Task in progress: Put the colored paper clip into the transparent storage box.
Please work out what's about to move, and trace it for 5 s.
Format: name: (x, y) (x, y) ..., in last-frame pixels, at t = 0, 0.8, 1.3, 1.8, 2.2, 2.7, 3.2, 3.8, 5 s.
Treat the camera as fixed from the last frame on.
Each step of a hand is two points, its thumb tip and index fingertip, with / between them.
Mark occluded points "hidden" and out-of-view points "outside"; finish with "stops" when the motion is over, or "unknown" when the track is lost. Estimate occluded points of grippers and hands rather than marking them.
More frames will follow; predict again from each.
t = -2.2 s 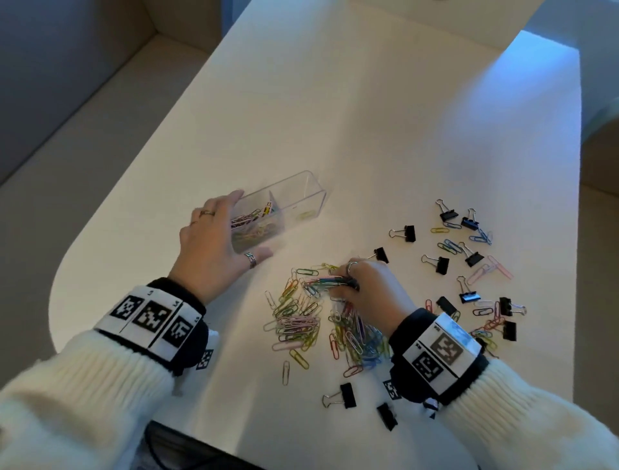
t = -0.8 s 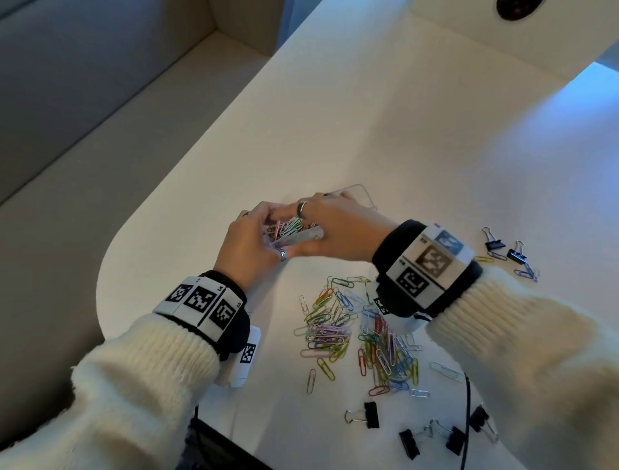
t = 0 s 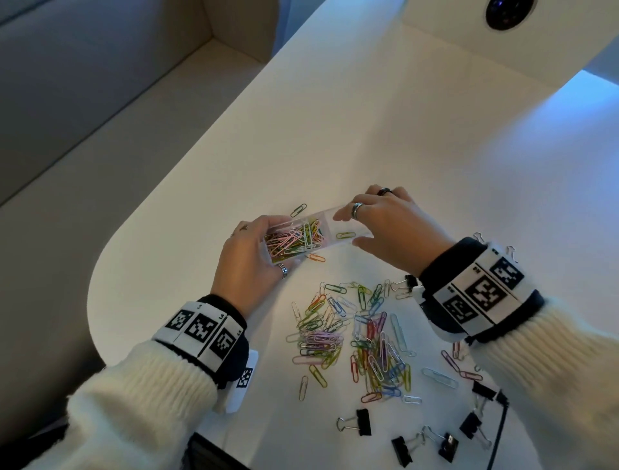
transparent storage box: (314, 234) (327, 226) (309, 232) (281, 215) (246, 200) (273, 200) (273, 200) (273, 200) (287, 206)
bunch of colored paper clips: hidden hidden hidden hidden hidden hidden hidden (362, 328) (362, 239)
left hand: (300, 260)/(291, 219) (298, 252)/(293, 209) (288, 261)/(280, 215) (268, 248)/(250, 206) (239, 228)/(214, 191) (276, 236)/(232, 173) (344, 384)/(331, 346) (349, 339)/(363, 295) (274, 242)/(259, 197)
right hand: (350, 232)/(329, 211) (369, 219)/(338, 211) (349, 229)/(349, 223) (364, 166)/(350, 153) (294, 251)/(294, 219) (343, 332)/(328, 285) (372, 401)/(372, 331) (360, 376)/(357, 292) (344, 243)/(342, 238)

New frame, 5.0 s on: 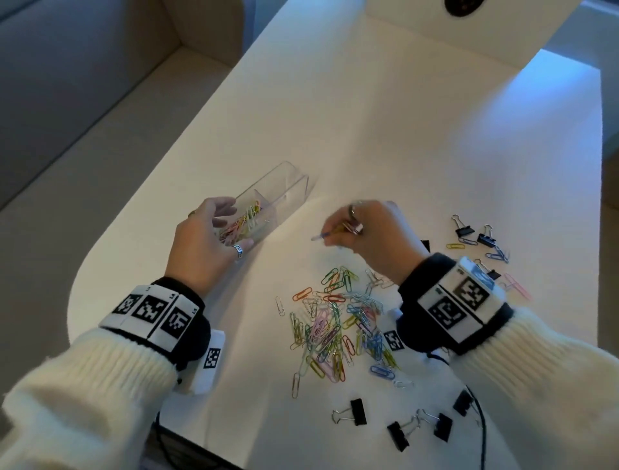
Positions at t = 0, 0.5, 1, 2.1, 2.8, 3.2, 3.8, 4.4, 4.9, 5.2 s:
transparent storage box: (263, 205) (269, 221) (283, 207) (287, 207) (287, 207) (287, 207) (287, 207) (284, 204) (279, 210) (278, 207)
bunch of colored paper clips: (339, 231) (255, 228) hidden hidden hidden hidden hidden hidden hidden hidden
bunch of colored paper clips: hidden hidden hidden hidden hidden (345, 319) (335, 303) (312, 200) (251, 215) hidden
black binder clip: (425, 246) hidden hidden (398, 299) (430, 283) stops
left hand: (253, 243)/(234, 199) (265, 254)/(251, 217) (266, 242)/(255, 203) (351, 303)/(343, 255) (352, 315)/(364, 273) (320, 304)/(347, 274) (275, 218)/(259, 169) (269, 236)/(265, 189) (269, 238)/(257, 214) (270, 240)/(263, 199)
right hand: (322, 237)/(319, 232) (258, 214)/(242, 213) (355, 224)/(345, 216) (386, 306)/(380, 280) (366, 306)/(372, 281) (327, 356)/(337, 290) (325, 308)/(327, 297) (302, 203)/(301, 194) (253, 204)/(250, 205) (256, 178)/(246, 177)

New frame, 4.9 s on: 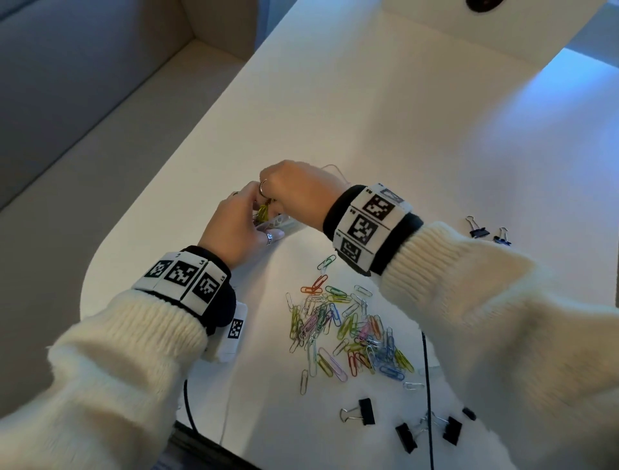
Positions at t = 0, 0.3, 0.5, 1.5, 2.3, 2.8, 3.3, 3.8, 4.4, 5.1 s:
bunch of colored paper clips: hidden hidden hidden hidden (362, 334) (363, 330) (368, 320) (375, 280) (279, 179) (270, 217)
black binder clip: (452, 430) (452, 430) (452, 430) (452, 430) (408, 401) stops
left hand: (281, 234)/(270, 209) (283, 236)/(276, 194) (283, 235)/(276, 192) (331, 293)/(323, 240) (342, 342)/(335, 287) (341, 340)/(356, 313) (290, 225)/(307, 209) (280, 240)/(264, 183) (278, 243)/(265, 201) (277, 242)/(266, 203)
right hand: (267, 199)/(264, 201) (272, 173)/(262, 172) (301, 175)/(298, 176) (370, 297)/(364, 280) (382, 380)/(384, 321) (360, 375)/(354, 289) (351, 332)/(345, 314) (355, 291)/(352, 283) (263, 188)/(259, 180) (281, 225)/(262, 201)

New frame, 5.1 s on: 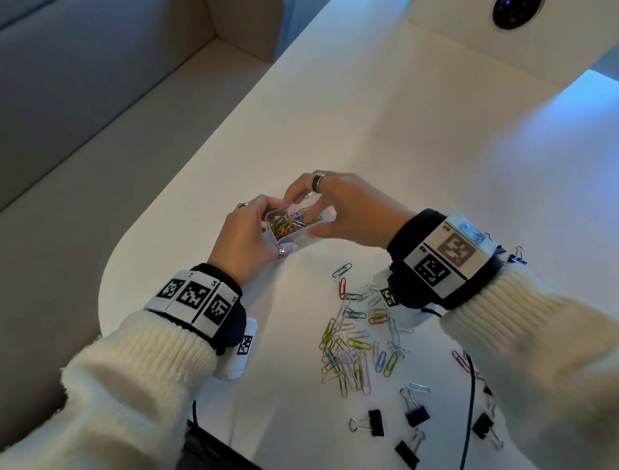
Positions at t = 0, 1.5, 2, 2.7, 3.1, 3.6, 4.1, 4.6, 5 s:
transparent storage box: (308, 216) (323, 212) (323, 212) (323, 212) (323, 212) (323, 212) (323, 212) (321, 207) (310, 214)
bunch of colored paper clips: hidden hidden hidden hidden (377, 321) (367, 306) (363, 307) (349, 240) (294, 209)
left hand: (296, 247)/(287, 208) (357, 331)/(344, 303) (387, 355)/(370, 339) (346, 397)/(330, 340) (355, 328)/(349, 288) (353, 310)/(357, 271) (300, 239)/(314, 216) (302, 240)/(292, 192) (295, 238)/(289, 197)
right hand: (303, 231)/(286, 206) (387, 340)/(381, 337) (419, 361)/(418, 344) (404, 365)/(402, 314) (391, 394)/(376, 298) (367, 346)/(350, 276) (360, 310)/(352, 302) (344, 241)/(342, 243) (302, 196)/(287, 196)

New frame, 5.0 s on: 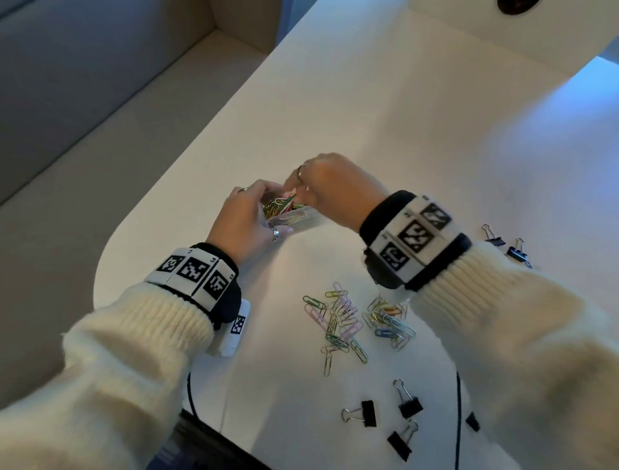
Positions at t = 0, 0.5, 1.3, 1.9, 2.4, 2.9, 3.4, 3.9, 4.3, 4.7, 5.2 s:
bunch of yellow and mixed paper clips: (387, 317) (387, 314) (386, 299) (372, 287) (347, 203) (289, 191) hidden hidden hidden hidden hidden
bunch of pink paper clips: (341, 312) (341, 312) (352, 306) (349, 288) (292, 194) hidden hidden hidden hidden hidden hidden
left hand: (289, 228)/(283, 187) (336, 338)/(342, 267) (358, 320)/(364, 281) (339, 287)/(350, 281) (288, 199)/(298, 180) (294, 229)/(278, 185) (284, 228)/(288, 197) (286, 226)/(288, 206) (289, 229)/(290, 195) (286, 229)/(286, 206) (287, 227)/(290, 184)
right hand: (296, 185)/(281, 185) (382, 327)/(380, 288) (378, 321)/(369, 281) (367, 286)/(364, 282) (348, 201)/(345, 201) (292, 191)/(285, 180) (312, 229)/(302, 191) (315, 219)/(303, 195) (322, 191)/(304, 191) (317, 186)/(302, 191) (319, 183)/(303, 179)

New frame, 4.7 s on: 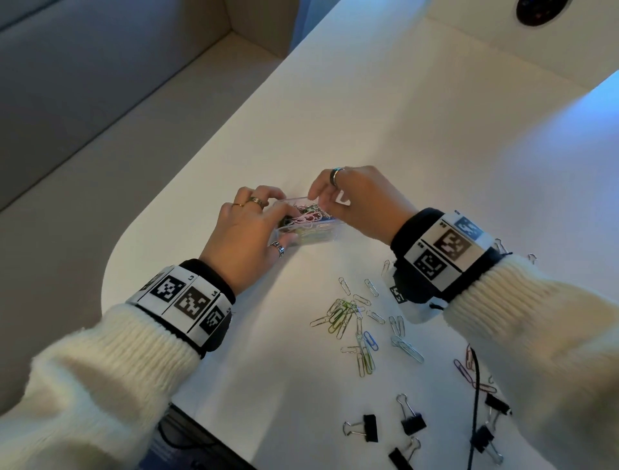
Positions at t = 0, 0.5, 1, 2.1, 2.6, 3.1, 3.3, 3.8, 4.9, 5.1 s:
transparent storage box: (319, 217) (319, 216) (320, 217) (335, 213) stops
left hand: (294, 237)/(294, 213) (295, 235)/(300, 192) (290, 235)/(295, 221) (316, 230)/(299, 201) (471, 365)/(488, 336) (477, 348)/(494, 342) (476, 353)/(486, 348) (485, 370)/(482, 342) (491, 366)/(489, 359) (475, 380)/(475, 357)
right hand: (326, 194)/(311, 200) (329, 192)/(313, 187) (326, 230)/(332, 223) (503, 267)/(490, 259) (535, 384)/(524, 365) (502, 375)/(495, 365) (503, 375)/(499, 364) (523, 368)/(526, 368) (487, 373)/(474, 363) (483, 378)/(474, 369)

